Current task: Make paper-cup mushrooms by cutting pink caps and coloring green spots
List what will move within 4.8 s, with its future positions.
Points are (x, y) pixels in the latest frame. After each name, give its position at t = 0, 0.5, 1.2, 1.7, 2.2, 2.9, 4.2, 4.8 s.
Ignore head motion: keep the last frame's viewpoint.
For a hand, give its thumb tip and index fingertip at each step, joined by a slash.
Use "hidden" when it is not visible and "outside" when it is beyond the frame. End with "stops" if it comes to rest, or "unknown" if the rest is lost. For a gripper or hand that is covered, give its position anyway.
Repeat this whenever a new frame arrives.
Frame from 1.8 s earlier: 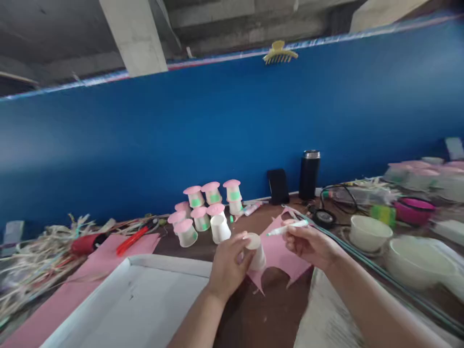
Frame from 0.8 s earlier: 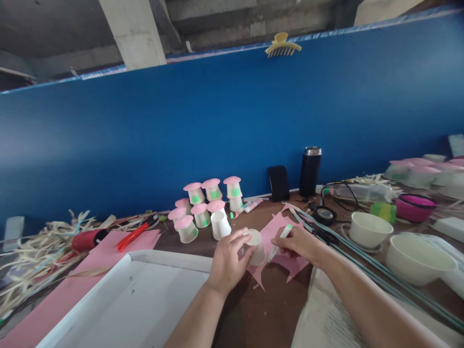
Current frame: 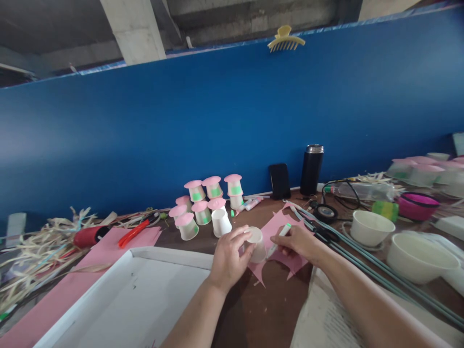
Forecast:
white marker with green end: (279, 241) (280, 238) (281, 235) (280, 233) (281, 230) (285, 224) (280, 233) (278, 233)
right hand: (269, 239)/(280, 247) (271, 236)/(283, 247) (272, 232)/(283, 245) (272, 230)/(283, 244) (272, 228)/(281, 241) (281, 223)/(285, 225) (275, 237)/(276, 238) (273, 236)/(273, 235)

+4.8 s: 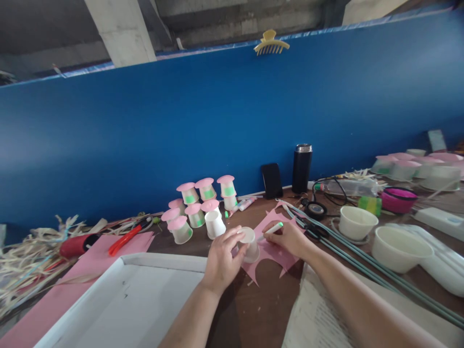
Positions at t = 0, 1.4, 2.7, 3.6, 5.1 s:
white marker with green end: (270, 232) (265, 231) (273, 238) (270, 230) (276, 215)
right hand: (265, 235)/(265, 234) (261, 236)/(258, 234) (269, 242)/(271, 245) (266, 233)/(272, 241) (276, 214)/(274, 213)

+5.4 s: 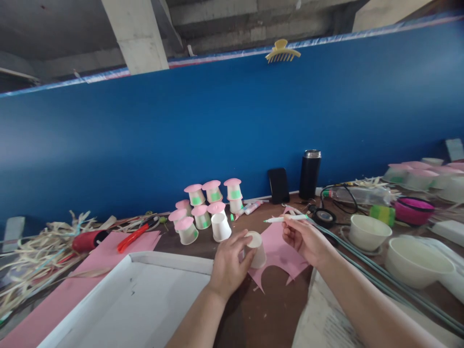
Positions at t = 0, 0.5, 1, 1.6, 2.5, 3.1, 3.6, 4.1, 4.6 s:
white marker with green end: (286, 218) (285, 221) (286, 223) (275, 265) (265, 277) (265, 277) (269, 277) (260, 275) (262, 273)
right hand: (284, 217)/(284, 217) (283, 217)/(281, 217) (283, 219)/(282, 219) (271, 272)/(261, 274) (258, 279)/(242, 279) (260, 278)/(250, 283) (264, 279)/(252, 283) (255, 273)/(249, 280) unknown

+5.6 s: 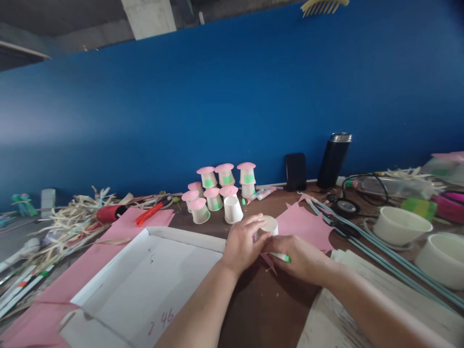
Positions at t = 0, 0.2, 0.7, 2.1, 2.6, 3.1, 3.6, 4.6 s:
white marker with green end: (277, 254) (281, 257) (294, 252) (308, 213) (309, 211) (310, 210) (302, 218) (287, 241)
right hand: (270, 255)/(258, 257) (279, 258)/(263, 261) (292, 256)/(280, 262) (304, 209)/(295, 213) (309, 202)/(300, 210) (309, 201)/(299, 210) (294, 209)/(296, 221) (284, 248)/(274, 243)

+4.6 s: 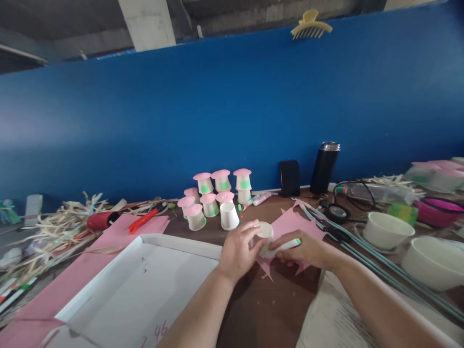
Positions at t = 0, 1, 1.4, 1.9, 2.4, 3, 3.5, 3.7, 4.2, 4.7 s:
white marker with green end: (283, 246) (291, 242) (291, 242) (284, 247) (294, 237) (294, 233) (294, 232) (295, 232) (291, 237) (288, 244)
right hand: (280, 254)/(270, 249) (281, 245)/(283, 250) (278, 245)/(278, 248) (275, 250)/(272, 252) (282, 239)/(286, 244) (282, 225)/(288, 236) (284, 227)/(294, 237) (287, 229)/(292, 236) (284, 241)/(283, 240) (281, 251)/(279, 250)

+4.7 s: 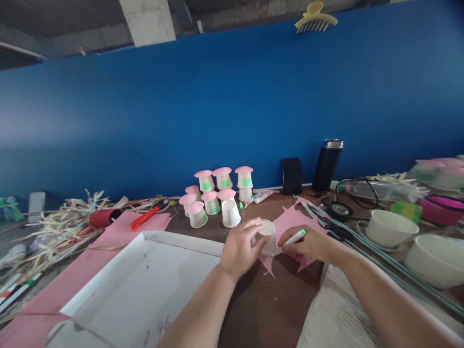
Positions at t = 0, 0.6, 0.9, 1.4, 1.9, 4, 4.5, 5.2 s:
white marker with green end: (290, 242) (291, 242) (290, 240) (294, 236) (298, 223) hidden (256, 209) (268, 209)
right hand: (284, 248)/(281, 247) (281, 247)/(282, 248) (282, 245)/(284, 247) (285, 240)/(289, 243) (290, 221)/(298, 232) unknown

